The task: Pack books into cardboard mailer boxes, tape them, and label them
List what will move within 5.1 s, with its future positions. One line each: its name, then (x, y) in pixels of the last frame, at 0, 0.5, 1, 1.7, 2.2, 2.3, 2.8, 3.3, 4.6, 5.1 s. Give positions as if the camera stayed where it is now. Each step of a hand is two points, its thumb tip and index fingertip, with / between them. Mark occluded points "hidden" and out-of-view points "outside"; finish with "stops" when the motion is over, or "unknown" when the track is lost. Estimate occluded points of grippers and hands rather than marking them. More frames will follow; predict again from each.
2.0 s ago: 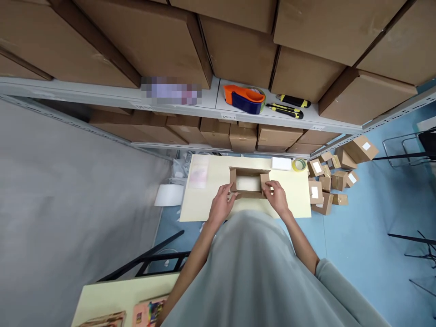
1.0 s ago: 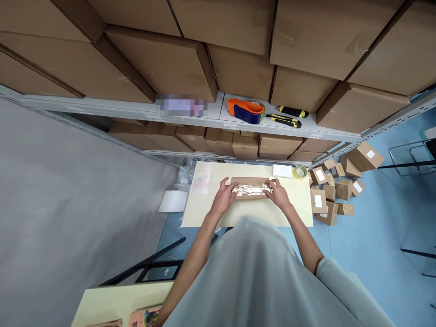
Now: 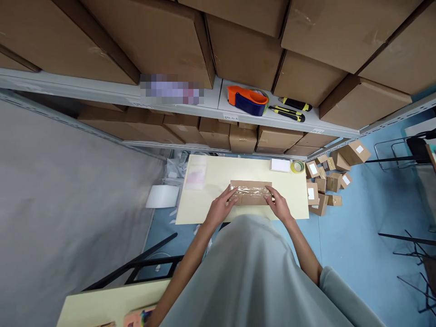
small brown cardboard mailer box: (251, 193) (251, 189) (259, 195) (260, 193) (260, 192) (260, 192) (255, 193) stops
orange and blue tape dispenser: (248, 100) (248, 100) (248, 100) (244, 100) (245, 99) (245, 101) (261, 191) (264, 192) (265, 194) (268, 194)
left hand: (236, 199)/(238, 187) (239, 192)/(242, 182) (245, 198)/(250, 188) (245, 197)/(248, 186) unknown
right hand: (266, 197)/(264, 187) (267, 187)/(267, 179) (275, 198)/(274, 190) (240, 103)/(250, 96) (239, 108)/(250, 103) (238, 109)/(251, 102) (260, 198)/(266, 196) (264, 200)/(268, 197) (265, 202)/(269, 198) (266, 203)/(273, 199)

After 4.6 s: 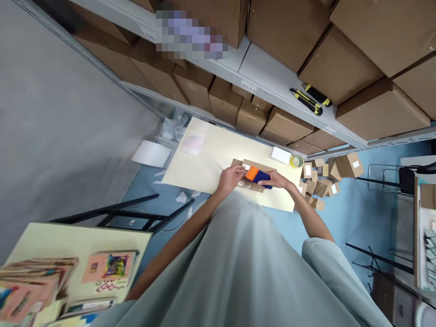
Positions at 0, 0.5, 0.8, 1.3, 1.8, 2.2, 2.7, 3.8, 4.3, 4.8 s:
small brown cardboard mailer box: (249, 177) (249, 174) (249, 174) (249, 174) (249, 174) (255, 174) (262, 178) (267, 178) (263, 177) (260, 177)
orange and blue tape dispenser: (260, 177) (264, 177) (272, 174) (272, 173) (269, 176) (271, 177) (282, 184) (294, 191) (292, 133) (261, 70)
left hand: (244, 173)/(245, 169) (243, 169)/(241, 170) (233, 165)/(231, 166) (236, 166)/(234, 167) (243, 167)/(243, 166) (252, 177)/(251, 156) (261, 186)/(260, 162) (262, 185)/(258, 162) (256, 183)/(260, 163) (251, 185)/(261, 163)
right hand: (258, 184)/(262, 183) (259, 185)/(266, 183) (267, 182)/(277, 183) (264, 181)/(277, 182) (261, 181)/(274, 182) (263, 183)/(276, 184) (277, 189)/(285, 190) (287, 192)/(291, 192) (290, 138)/(296, 139) (257, 75)/(265, 75)

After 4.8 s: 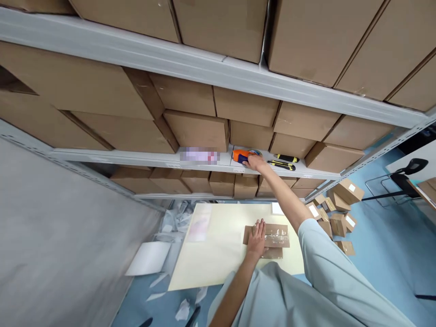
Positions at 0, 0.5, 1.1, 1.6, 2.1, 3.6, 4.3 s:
small brown cardboard mailer box: (272, 237) (271, 236) (280, 232) (277, 234) (268, 230) (251, 234) (252, 238)
left hand: (266, 250)/(268, 222) (266, 246)/(267, 224) (275, 244)/(268, 223) (268, 226)/(255, 217) (244, 227)/(245, 217) (235, 244)/(236, 240) (237, 260)/(233, 241)
right hand: (243, 162)/(248, 159) (256, 190)/(261, 178) (280, 227)/(291, 221) unknown

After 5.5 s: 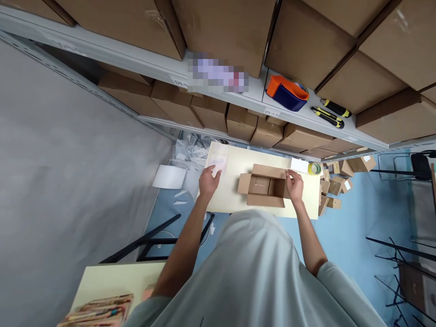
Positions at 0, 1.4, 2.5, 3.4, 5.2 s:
small brown cardboard mailer box: (266, 186) (320, 191) stops
pink book in translucent sleeve: (217, 162) (273, 190) (285, 189) (280, 196) (294, 197)
left hand: (219, 171)/(215, 166) (280, 196)/(270, 187) (288, 190)/(281, 186) (281, 198)/(277, 192) (295, 206)/(294, 198)
right hand: (288, 174)/(285, 173) (290, 189)/(285, 189) (302, 190)/(296, 191) (296, 197)/(294, 196) (284, 188)/(280, 192)

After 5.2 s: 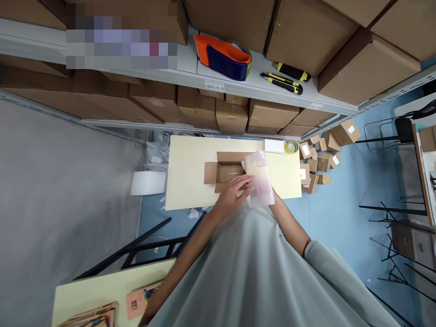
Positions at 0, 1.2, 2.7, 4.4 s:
pink book in translucent sleeve: (259, 179) hidden (238, 169) hidden
left hand: (253, 188)/(256, 179) (221, 185)/(215, 175) (221, 178)/(218, 157) (220, 167)/(217, 168)

